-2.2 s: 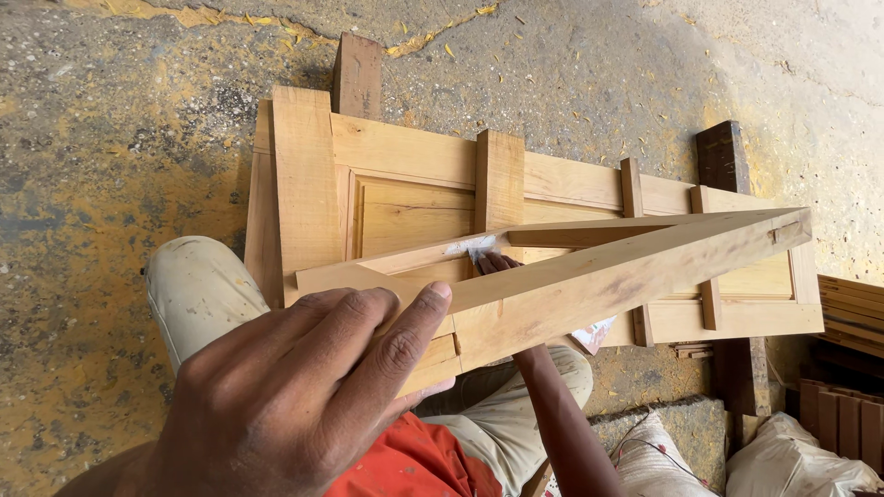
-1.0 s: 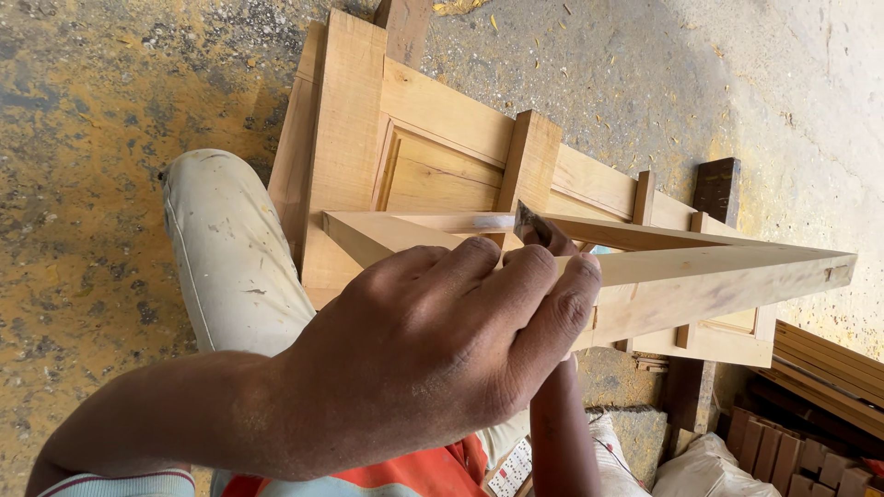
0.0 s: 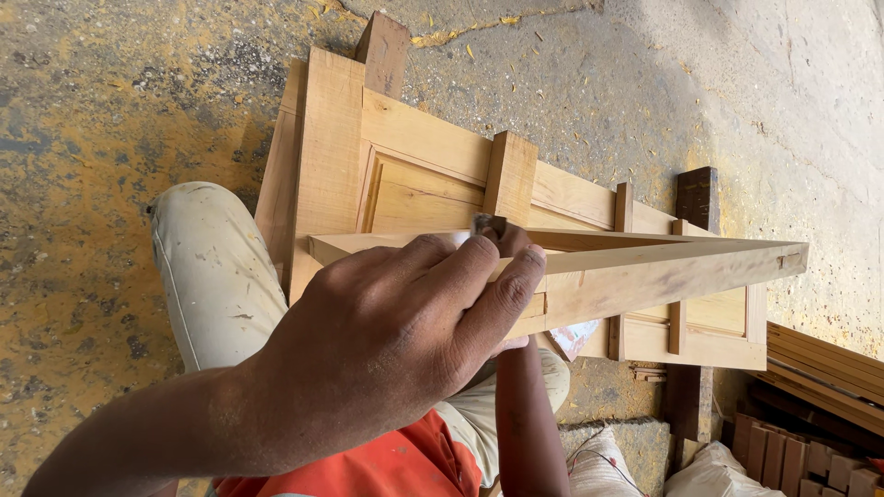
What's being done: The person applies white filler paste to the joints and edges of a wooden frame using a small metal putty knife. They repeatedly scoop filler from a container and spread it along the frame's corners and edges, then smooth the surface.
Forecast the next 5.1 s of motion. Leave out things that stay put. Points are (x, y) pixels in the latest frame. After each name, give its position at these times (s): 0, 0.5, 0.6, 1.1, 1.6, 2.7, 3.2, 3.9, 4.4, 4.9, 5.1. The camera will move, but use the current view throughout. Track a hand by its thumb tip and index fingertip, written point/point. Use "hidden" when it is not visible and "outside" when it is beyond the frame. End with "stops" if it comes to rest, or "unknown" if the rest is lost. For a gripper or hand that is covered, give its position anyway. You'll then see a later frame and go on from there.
square wooden frame: (559, 262) (556, 261) (560, 260) (564, 266) (564, 279) (560, 176) (559, 176) (558, 177) (555, 146) (482, 121) (438, 141)
small metal putty knife: hidden hidden hidden hidden (514, 200) (553, 361) hidden hidden (544, 352) (512, 370) (519, 378)
left hand: (490, 305)/(528, 249) (512, 321)/(537, 259) (518, 324)/(543, 265) (498, 317)/(537, 262) (483, 324)/(523, 265) (465, 140)/(389, 47) unknown

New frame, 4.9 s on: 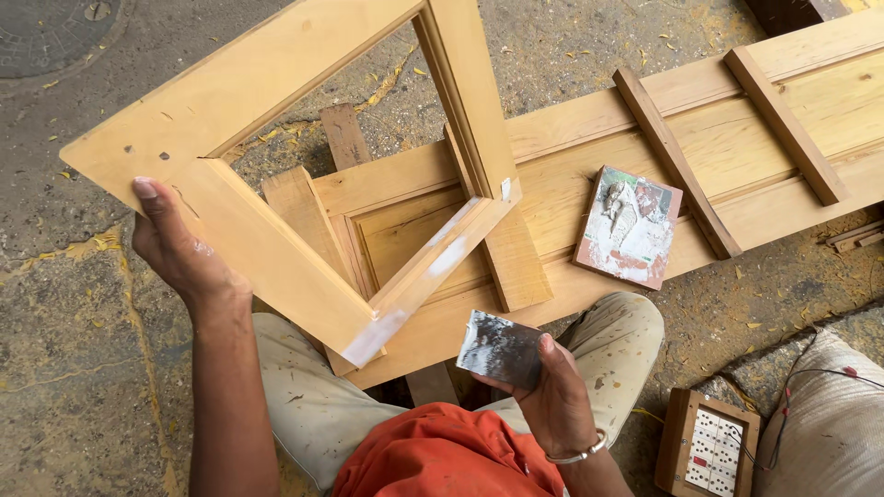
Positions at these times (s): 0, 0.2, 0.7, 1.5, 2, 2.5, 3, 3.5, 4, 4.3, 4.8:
square wooden frame: (338, 166) (365, 186) (414, 224) (448, 220) (437, 243) (433, 236) (434, 229) (439, 227) (426, 190) (432, 191) (422, 188)
small metal putty knife: (503, 351) (540, 352) (555, 319) (419, 331) (484, 254) (510, 106) (500, 98) (565, 194) (536, 307) (460, 301) (439, 296)
left hand: (143, 193)/(178, 170) (201, 242)/(225, 225) (307, 327)/(330, 315) (355, 240)/(316, 218) (367, 238)/(327, 203) (361, 237)/(313, 205) (364, 236)/(311, 204) (365, 229)/(309, 198) (362, 211)/(313, 192) (372, 215)/(324, 189) (366, 213)/(311, 187)
right hand: (548, 336)/(507, 330) (582, 343)/(550, 338) (585, 313)/(561, 309) (437, 348)/(423, 332) (491, 261)/(488, 257) (508, 111)/(517, 113) (501, 98)/(510, 101) (565, 193)/(569, 194) (542, 309)/(537, 302) (468, 316)/(459, 301) (448, 310)/(436, 300)

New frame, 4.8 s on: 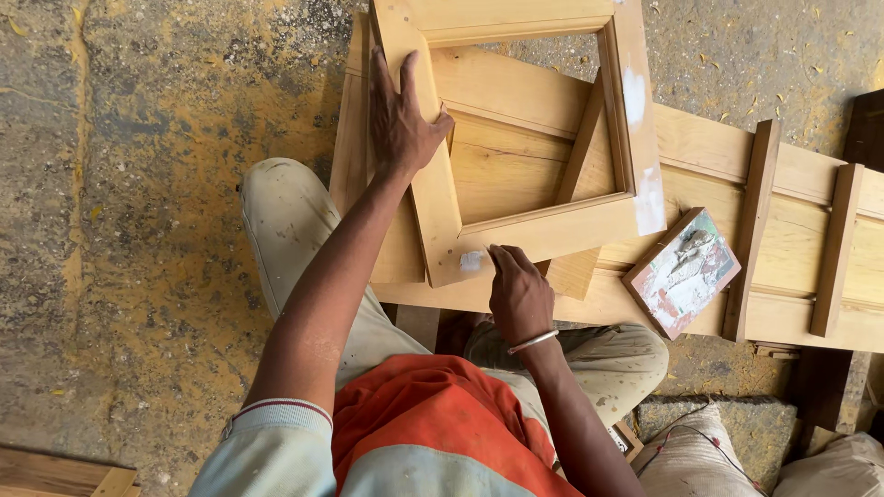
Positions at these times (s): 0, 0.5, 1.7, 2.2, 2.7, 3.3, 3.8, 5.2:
small metal putty knife: (493, 254) (467, 256) (497, 268) (511, 276) (547, 256) (432, 257) (516, 271) (556, 309)
left hand: (443, 116)/(408, 51) (441, 116)/(401, 52) (441, 113)/(404, 49) (439, 113)/(403, 47) (442, 114)/(405, 48) (442, 117)/(404, 49) (445, 116)/(407, 51) (480, 261)/(481, 258)
right hand: (496, 272)/(487, 255) (478, 270)/(459, 256) (507, 278)/(495, 267) (518, 283)/(506, 268) (543, 260)/(543, 248) (442, 261)/(441, 262) (517, 276)/(514, 259) (557, 313)/(556, 300)

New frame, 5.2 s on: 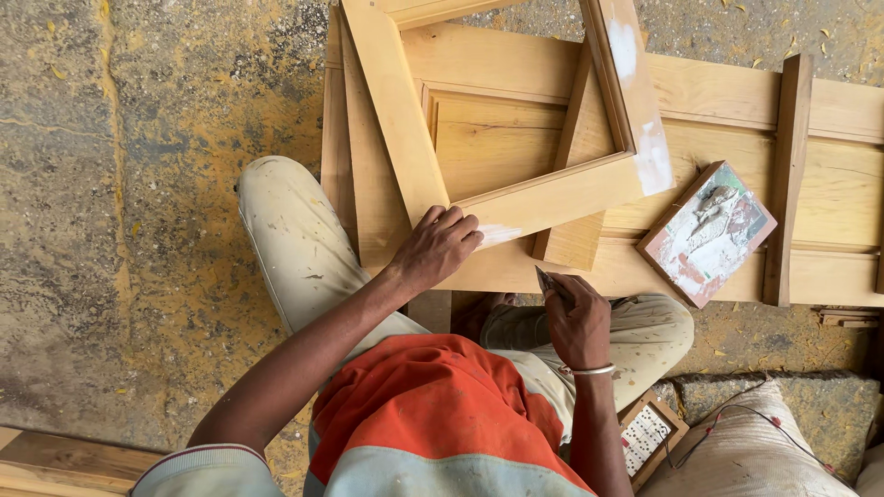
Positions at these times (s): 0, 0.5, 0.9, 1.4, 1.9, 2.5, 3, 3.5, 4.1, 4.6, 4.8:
small metal putty knife: (551, 286) (552, 285) (515, 277) (506, 275) (499, 267) (494, 262) (522, 283) (716, 271) (696, 244) (701, 264) (750, 251)
left hand: (470, 243)/(471, 239) (400, 159)/(392, 160) (333, 93)/(327, 90) (327, 91)/(327, 83) (306, 107)/(308, 88) (311, 89)/(307, 90) (318, 86)/(312, 110) (300, 122)/(298, 113) (297, 120)/(294, 115) (307, 112)/(303, 109) (315, 110)/(312, 107)
right hand: (552, 290)/(551, 277) (554, 290)/(553, 275) (520, 284)/(517, 269) (514, 280)/(509, 266) (508, 276)/(501, 258) (502, 287)/(524, 267) (540, 303)/(543, 296) (717, 272)/(719, 267) (708, 242)/(693, 237) (716, 262)/(704, 249) (744, 256)/(745, 247)

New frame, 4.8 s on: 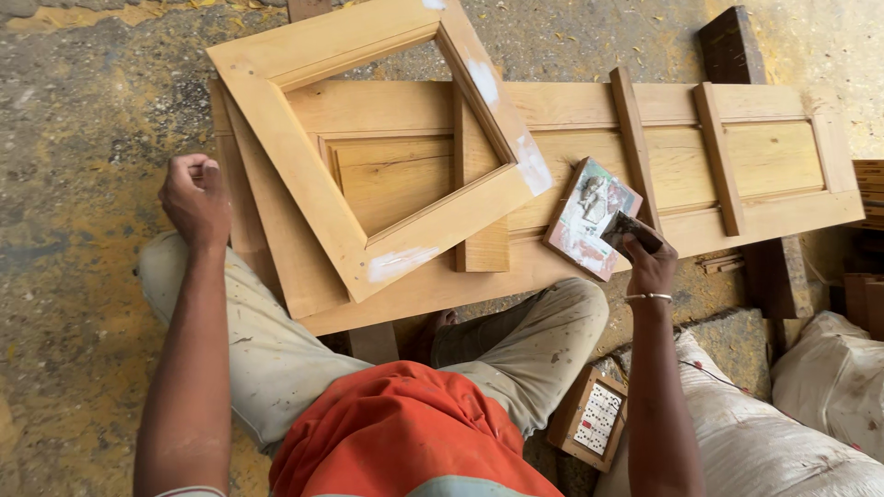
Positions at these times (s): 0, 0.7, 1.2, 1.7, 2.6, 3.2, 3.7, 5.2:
square wooden frame: (387, 134) (387, 134) (370, 120) (360, 128) (360, 128) (354, 127) (364, 128) (354, 137)
small metal putty knife: (626, 233) (381, 272) (399, 249) (353, 250) (339, 255) (329, 284) (359, 281) (359, 249)
left hand: (210, 163)/(206, 161) (215, 141)/(213, 152) (291, 151)/(233, 105) (298, 155)/(216, 99) (304, 155)/(222, 99) (298, 155)/(222, 102) (303, 158)/(231, 108) (295, 165)/(225, 111)
right hand: (622, 238)/(622, 231) (387, 297)/(373, 276) (406, 249)/(403, 242) (359, 252)/(360, 252) (344, 248)/(351, 253) (338, 290)/(334, 281) (363, 291)/(355, 281) (358, 242)/(372, 248)

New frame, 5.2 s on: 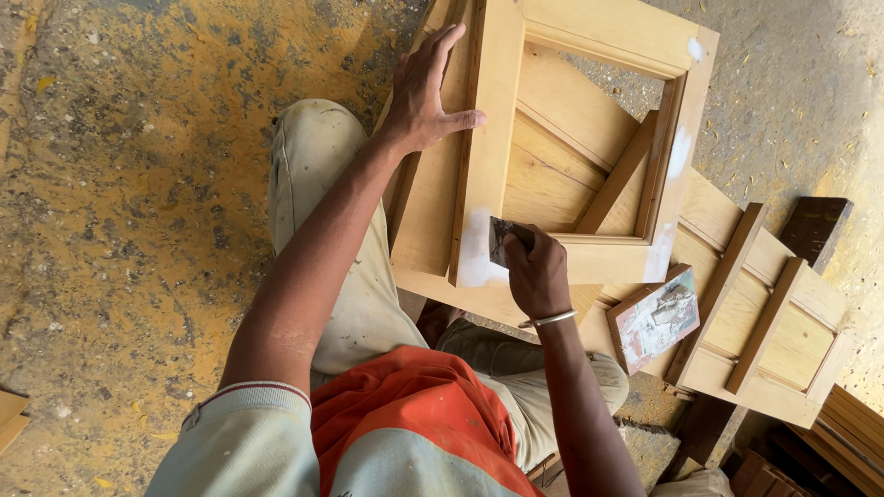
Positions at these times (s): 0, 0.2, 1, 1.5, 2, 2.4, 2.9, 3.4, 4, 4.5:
square wooden frame: (587, 146) (586, 146) (585, 144) (587, 148) (616, 174) (597, 159) (603, 155) (603, 141) (600, 150) (594, 157)
small metal putty knife: (506, 242) (493, 220) (475, 200) (485, 313) (572, 350) (536, 276) (538, 273) (535, 292) (588, 280) (512, 267)
left hand: (490, 123)/(460, 26) (493, 121)/(461, 24) (490, 118)/(461, 17) (488, 119)/(462, 19) (505, 129)/(510, 46) (539, 101)/(518, 7) (528, 92)/outside (530, 79)/outside (529, 88)/outside (519, 103)/(494, 21)
right hand: (511, 237)/(516, 247) (496, 224)/(496, 233) (496, 210)/(477, 200) (499, 318)/(482, 303) (571, 348)/(562, 343) (544, 295)/(537, 274) (545, 291)/(535, 270) (551, 303)/(539, 275) (590, 285)/(590, 270) (516, 280)/(508, 265)

